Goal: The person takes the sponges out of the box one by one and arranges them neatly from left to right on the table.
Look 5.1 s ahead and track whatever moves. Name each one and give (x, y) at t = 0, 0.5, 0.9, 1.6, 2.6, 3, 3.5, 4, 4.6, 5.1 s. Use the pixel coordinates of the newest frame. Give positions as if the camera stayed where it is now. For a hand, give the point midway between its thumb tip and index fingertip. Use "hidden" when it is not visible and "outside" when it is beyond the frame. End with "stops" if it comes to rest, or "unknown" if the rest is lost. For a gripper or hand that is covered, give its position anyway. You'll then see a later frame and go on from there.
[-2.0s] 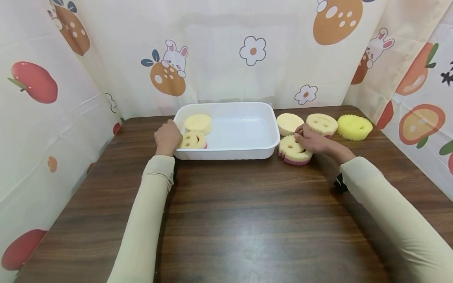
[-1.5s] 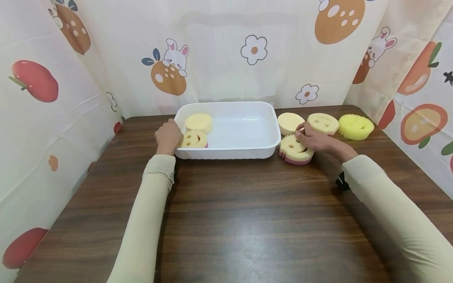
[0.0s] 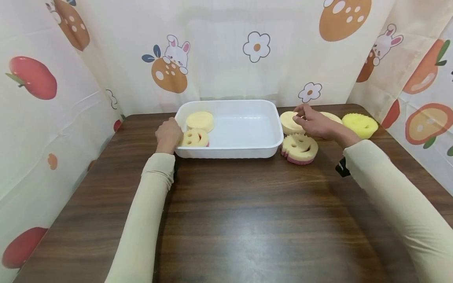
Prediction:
right hand: (295, 113) (290, 105) (286, 102) (275, 96) (259, 91) (253, 89) (245, 88) (239, 92) (232, 92) (226, 93)

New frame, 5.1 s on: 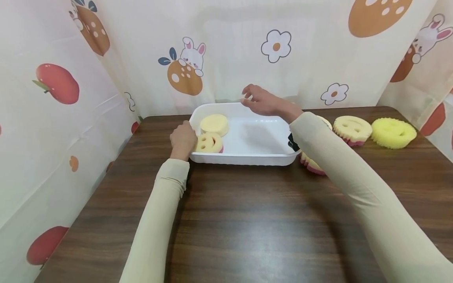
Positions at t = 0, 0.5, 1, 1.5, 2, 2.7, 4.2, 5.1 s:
right hand: (242, 96) (238, 99) (236, 103) (233, 107) (231, 110) (228, 111) (220, 118) (221, 120)

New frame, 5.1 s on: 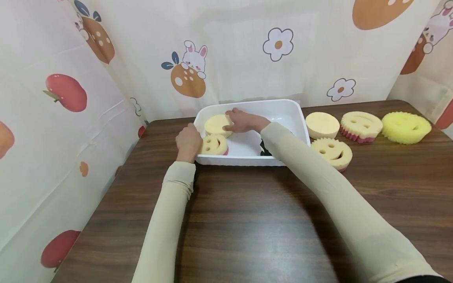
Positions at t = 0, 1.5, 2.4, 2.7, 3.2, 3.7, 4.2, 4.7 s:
plain round pale yellow sponge: (219, 125) (219, 124) (221, 122) (222, 122) (225, 124) (228, 120) (235, 117) (241, 113)
right hand: (225, 121) (225, 119) (228, 112) (228, 111) (231, 113) (234, 109) (240, 103) (246, 99)

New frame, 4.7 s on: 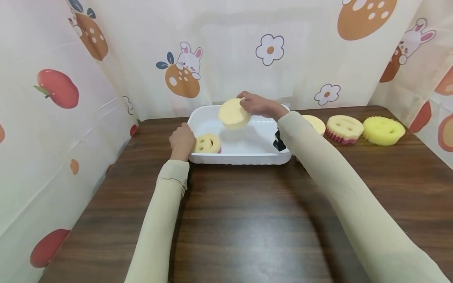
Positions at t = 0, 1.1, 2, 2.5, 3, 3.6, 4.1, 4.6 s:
plain round pale yellow sponge: (234, 114) (253, 109) (271, 111) (279, 113) (288, 116) (300, 118) (316, 121) (327, 123)
right hand: (239, 100) (259, 95) (279, 95) (287, 99) (297, 100) (311, 101) (330, 103) (342, 107)

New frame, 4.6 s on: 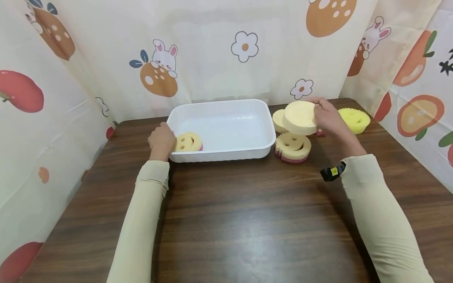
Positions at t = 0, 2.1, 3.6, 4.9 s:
plain round pale yellow sponge: (301, 117) hidden (329, 142) (321, 147)

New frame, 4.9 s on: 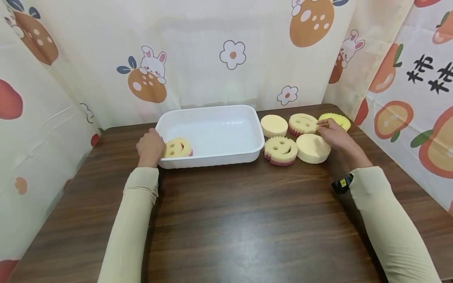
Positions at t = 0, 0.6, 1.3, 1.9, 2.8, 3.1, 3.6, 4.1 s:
right hand: (320, 123) (311, 116) (296, 113) (288, 113) (279, 108) (277, 106) (267, 103) (259, 99)

